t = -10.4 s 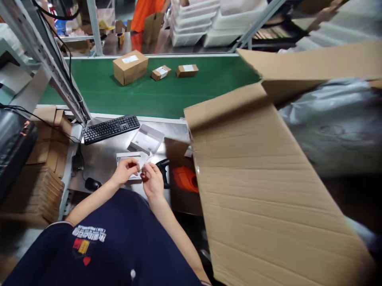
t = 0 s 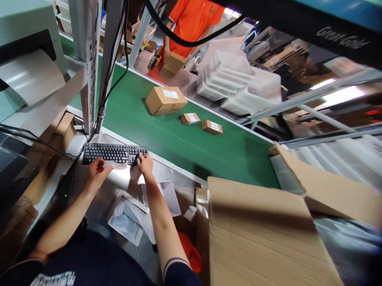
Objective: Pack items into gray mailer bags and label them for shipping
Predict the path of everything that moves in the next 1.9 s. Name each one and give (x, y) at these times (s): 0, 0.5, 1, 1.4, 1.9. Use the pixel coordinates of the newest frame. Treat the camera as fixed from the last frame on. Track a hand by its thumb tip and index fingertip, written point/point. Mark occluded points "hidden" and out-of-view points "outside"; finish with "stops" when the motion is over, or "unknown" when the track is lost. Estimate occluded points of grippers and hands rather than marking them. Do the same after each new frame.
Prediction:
right hand: (139, 159)/(140, 154) (142, 158)/(144, 155) (140, 165)/(140, 158) (140, 167)/(138, 162) (141, 162)/(143, 155)

